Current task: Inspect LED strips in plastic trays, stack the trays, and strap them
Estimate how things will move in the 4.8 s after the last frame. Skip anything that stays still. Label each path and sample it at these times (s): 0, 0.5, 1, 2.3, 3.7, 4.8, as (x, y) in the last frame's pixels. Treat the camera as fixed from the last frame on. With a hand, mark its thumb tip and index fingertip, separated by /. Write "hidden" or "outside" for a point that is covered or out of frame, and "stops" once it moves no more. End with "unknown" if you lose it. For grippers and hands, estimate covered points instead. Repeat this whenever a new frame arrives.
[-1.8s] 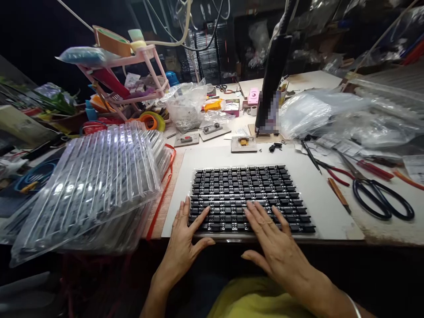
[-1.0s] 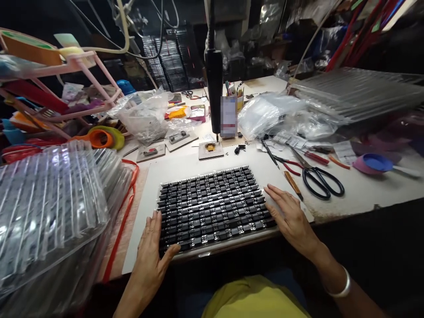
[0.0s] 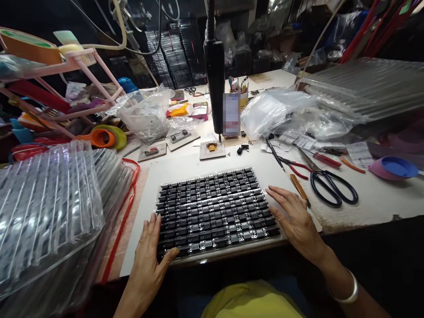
orange-handled knife: (299, 189) (299, 189) (299, 189) (295, 182) (191, 167) (191, 168)
right hand: (271, 210)/(265, 192) (271, 207)/(266, 193) (270, 212)/(265, 194) (299, 187)/(303, 192) (183, 168)/(186, 155) (183, 170)/(185, 158)

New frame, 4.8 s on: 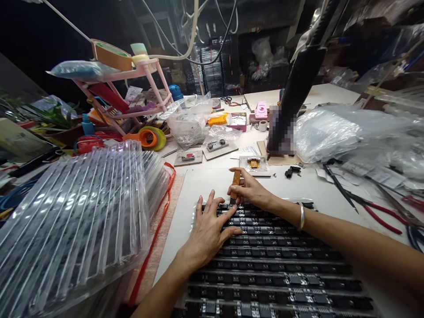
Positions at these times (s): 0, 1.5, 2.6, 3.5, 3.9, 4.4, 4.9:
clear tray of black parts: (265, 252) hidden (267, 239) (271, 238) (271, 245) stops
orange-handled knife: (235, 185) (377, 248) (390, 253) (396, 254) (396, 253) (395, 251) (397, 249)
right hand: (229, 187)/(229, 172) (382, 247)/(390, 223) (405, 258)/(422, 233) (397, 260)/(414, 235) (381, 260)/(412, 235) (383, 263)/(411, 234) (383, 263)/(418, 235)

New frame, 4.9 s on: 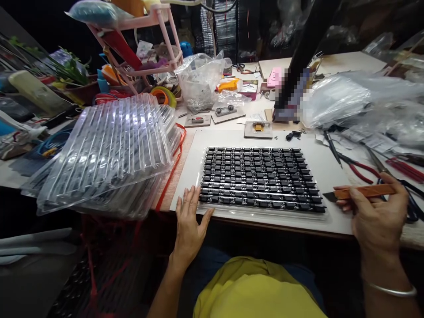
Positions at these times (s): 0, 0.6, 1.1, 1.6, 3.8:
clear tray of black parts: (258, 178) (258, 178) (258, 178) (258, 178) (390, 293)
orange-handled knife: (361, 191) (359, 191) (357, 184) (356, 178) (356, 178)
clear ribbed plastic tray lid: (113, 147) (113, 147) (120, 148) (191, 138) (365, 280)
left hand: (211, 210)/(202, 190) (223, 213)/(223, 202) (142, 172)/(158, 156) (160, 187)/(153, 173) (375, 292)/(340, 262)

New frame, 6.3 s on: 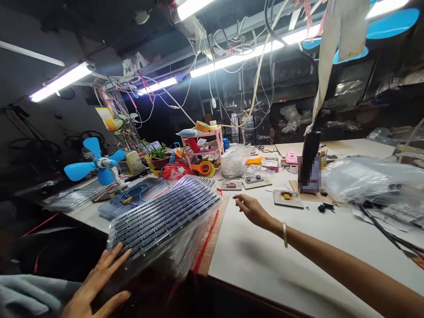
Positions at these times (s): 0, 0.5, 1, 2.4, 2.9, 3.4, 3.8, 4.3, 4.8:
clear tray of black parts: (166, 216) (187, 252) (297, 263) (313, 253) (313, 253) (305, 254) (305, 255) (306, 255) (310, 258)
clear ribbed plastic tray lid: (166, 215) (187, 249) (295, 259) (244, 225) (311, 242) (305, 251) (305, 252) (305, 252) (310, 255)
left hand: (125, 273)/(128, 249) (123, 263)/(134, 246) (228, 246)/(227, 233) unknown
right hand: (233, 201)/(230, 201) (239, 228)/(230, 214) (364, 266)/(342, 241) (302, 304)/(258, 283) (387, 262)/(370, 241) (396, 260)/(386, 253) (384, 252)/(375, 242) (369, 252)/(361, 243) (369, 244)/(362, 236)

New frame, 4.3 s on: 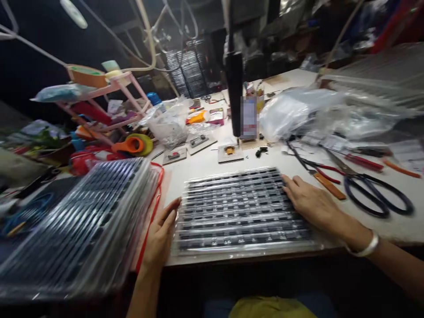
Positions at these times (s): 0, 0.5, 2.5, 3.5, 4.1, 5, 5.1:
clear tray of black parts: (238, 212) (243, 212) (240, 214) (246, 230) (264, 231) (235, 207) (234, 211)
clear ribbed plastic tray lid: (238, 209) (243, 209) (246, 206) (245, 226) (263, 223) (236, 209) (234, 213)
left hand: (176, 212)/(179, 200) (183, 211)/(183, 201) (182, 213)/(181, 201) (177, 246)/(187, 222) (161, 244)/(170, 229) (183, 216)/(181, 203) (184, 216)/(181, 202)

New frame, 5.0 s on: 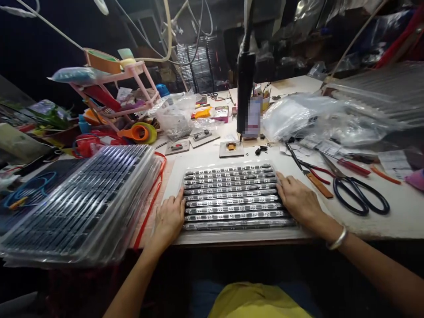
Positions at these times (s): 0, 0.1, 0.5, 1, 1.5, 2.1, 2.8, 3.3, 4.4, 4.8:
left hand: (184, 202)/(182, 190) (184, 201)/(183, 189) (183, 203)/(181, 189) (179, 204)/(181, 192) (171, 203)/(175, 190) (170, 203)/(173, 192) (184, 199)/(184, 191) (186, 179)/(191, 183) (180, 205)/(182, 194) (163, 201)/(174, 191)
right hand: (281, 187)/(277, 177) (279, 188)/(268, 180) (258, 187)/(255, 192) (243, 225)/(230, 199) (198, 252)/(183, 213) (205, 183)/(201, 163) (262, 204)/(259, 185) (260, 203)/(259, 186) (283, 191)/(281, 179) (297, 188)/(296, 167)

